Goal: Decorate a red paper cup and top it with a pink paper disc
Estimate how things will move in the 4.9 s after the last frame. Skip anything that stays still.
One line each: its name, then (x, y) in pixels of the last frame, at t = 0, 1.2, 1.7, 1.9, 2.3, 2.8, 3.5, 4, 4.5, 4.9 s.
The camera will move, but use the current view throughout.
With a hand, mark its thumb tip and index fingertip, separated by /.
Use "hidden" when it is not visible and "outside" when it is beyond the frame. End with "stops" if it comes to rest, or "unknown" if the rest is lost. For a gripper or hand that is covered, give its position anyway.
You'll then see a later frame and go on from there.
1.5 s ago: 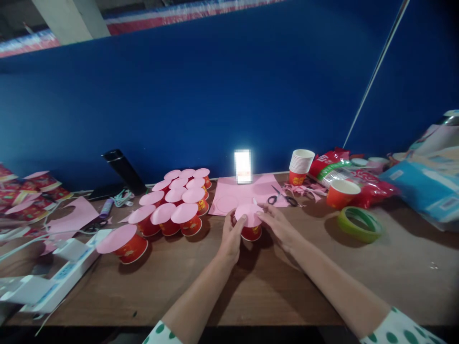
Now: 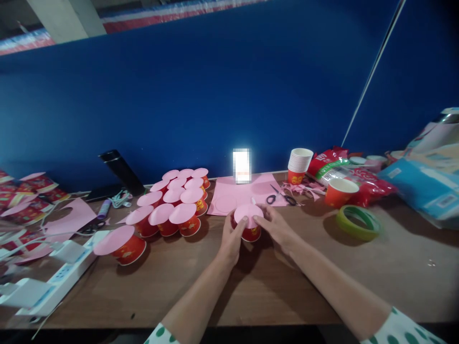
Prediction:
left hand: (246, 217)/(239, 208) (246, 216)/(240, 208) (246, 217)/(239, 208) (246, 217)/(239, 208) (246, 217)/(239, 208) (246, 217)/(240, 208) (246, 217)/(238, 207) (245, 217)/(239, 208) (242, 218)/(238, 210) (226, 227)/(223, 221)
right hand: (253, 217)/(254, 205) (254, 217)/(255, 205) (256, 214)/(256, 206) (256, 213)/(255, 206) (255, 216)/(256, 205) (256, 214)/(256, 205) (254, 218)/(255, 205) (252, 234)/(252, 209) (252, 232)/(252, 210) (246, 233)/(248, 209)

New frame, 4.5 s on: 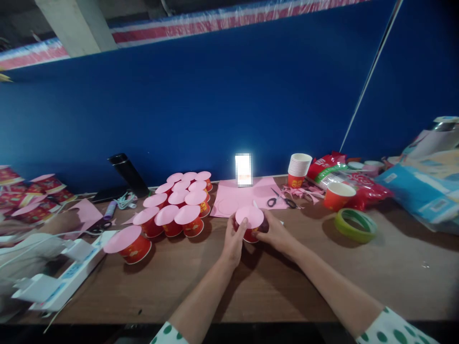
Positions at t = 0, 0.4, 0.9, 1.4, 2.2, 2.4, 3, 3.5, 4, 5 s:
red paper cup: (251, 233) (246, 233) (181, 255) (162, 253) stops
pink paper disc: (250, 217) (247, 217) (176, 237) (155, 238) stops
left hand: (245, 219)/(241, 212) (229, 227)/(226, 222) (199, 286)/(203, 284) (189, 295)/(193, 301) (252, 221)/(255, 220) (252, 214)/(255, 210) (247, 221)/(248, 214) (234, 216)/(232, 209) (236, 220)/(236, 211) (245, 217)/(245, 212)
right hand: (254, 233)/(254, 212) (249, 233)/(250, 211) (177, 259)/(179, 232) (156, 255)/(163, 234) (259, 213)/(256, 203) (276, 208)/(275, 201) (275, 214)/(273, 206) (263, 223)/(257, 217) (265, 221)/(265, 218) (271, 213)/(267, 209)

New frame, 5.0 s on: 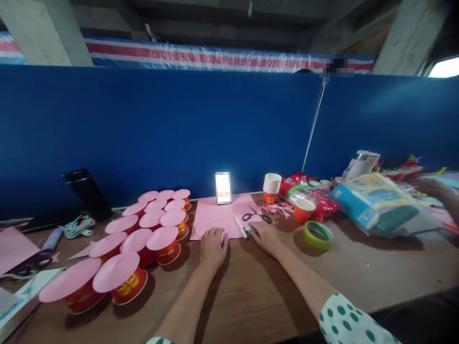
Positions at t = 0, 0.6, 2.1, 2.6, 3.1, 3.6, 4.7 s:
white marker pen: (241, 227) (241, 227) (236, 222) (238, 226) (224, 223) (219, 222) (232, 230)
left hand: (225, 236)/(225, 231) (225, 235)/(226, 232) (226, 236)/(227, 232) (227, 237)/(229, 233) (230, 230)/(230, 227) (220, 225)/(223, 226) (230, 233)/(233, 233)
right hand: (250, 230)/(246, 227) (276, 216)/(274, 215) (237, 229)/(240, 227) (244, 228)/(249, 229) (230, 231)/(231, 231) (245, 220)/(241, 221) (242, 217)/(241, 221)

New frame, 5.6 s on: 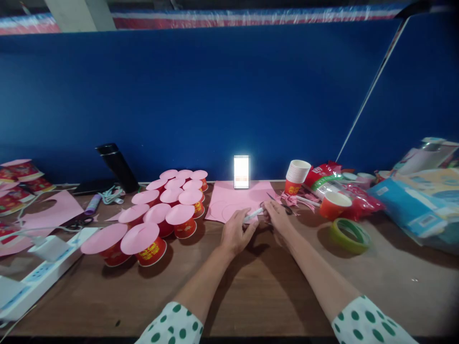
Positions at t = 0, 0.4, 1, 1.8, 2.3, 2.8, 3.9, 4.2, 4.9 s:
white marker pen: (255, 213) (285, 204) (282, 204) (286, 202) (290, 205) stops
white glue stick: (283, 227) (283, 227) (283, 227) (283, 227) (283, 227) (267, 221) (247, 228) (242, 228) (250, 216)
pink paper sheet with traced circle: (229, 205) (236, 209) (240, 214) (239, 209) (240, 210) (240, 211) (232, 206) stops
left hand: (254, 221)/(253, 212) (230, 216)/(219, 206) (230, 219)/(228, 212) (231, 209)/(226, 204) (230, 210)/(225, 204) (229, 213)/(223, 203) (237, 216)/(236, 210) (235, 213)/(236, 206) (238, 210)/(239, 207)
right hand: (265, 200)/(264, 207) (302, 196)/(303, 196) (283, 208)/(283, 207) (283, 207)/(288, 206) (275, 203)/(276, 202) (265, 224)/(261, 214) (242, 233)/(249, 223) (240, 233)/(238, 228) (249, 217)/(246, 213)

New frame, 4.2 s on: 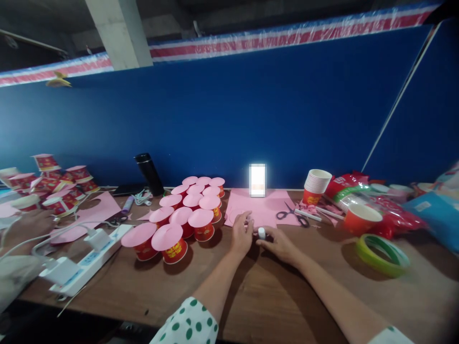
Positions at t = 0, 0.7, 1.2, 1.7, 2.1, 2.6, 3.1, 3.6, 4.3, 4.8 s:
white glue stick: (262, 233) (269, 223) (267, 226) (277, 219) (313, 220) (325, 225) stops
pink paper sheet with traced circle: (251, 212) (251, 212) (251, 212) (251, 212) (251, 212) (253, 220) (258, 217) (255, 223) (252, 221) (252, 218)
black-handled scissors: (292, 215) (292, 215) (292, 215) (292, 215) (292, 215) (292, 215) (288, 214) (285, 218) (287, 213) (278, 209)
left hand: (252, 220)/(252, 213) (255, 217)/(255, 214) (257, 221)/(259, 219) (252, 219)/(251, 210) (255, 229)/(242, 222) (251, 231)/(242, 214) (247, 223)/(241, 214) (249, 224)/(244, 214) (248, 220)/(246, 217) (246, 214)/(242, 215)
right hand: (257, 240)/(255, 235) (266, 225)/(262, 221) (264, 228)/(261, 225) (272, 220)/(272, 217) (316, 222)/(316, 215) (273, 221)/(271, 216) (282, 217)/(284, 216) (280, 218)/(290, 219) (288, 212)/(286, 213) (276, 216)/(280, 210)

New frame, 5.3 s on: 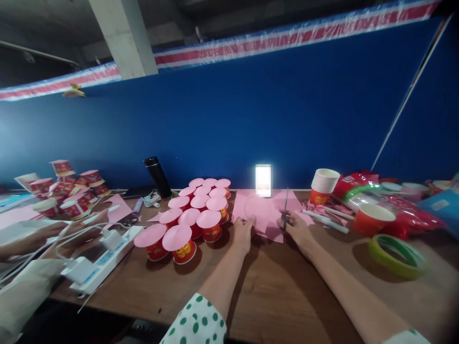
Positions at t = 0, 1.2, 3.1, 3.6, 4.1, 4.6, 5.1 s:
pink paper sheet with traced circle: (261, 216) (260, 215) hidden (249, 211) stops
black-handled scissors: (285, 212) (287, 211) (271, 230) stops
left hand: (256, 214)/(248, 221) (268, 223)/(264, 227) unknown
right hand: (276, 222)/(279, 210) (278, 218)/(282, 209) (264, 232)/(262, 229) (265, 231)/(265, 230) (264, 230)/(264, 230) (264, 231)/(264, 230) (264, 230)/(267, 233)

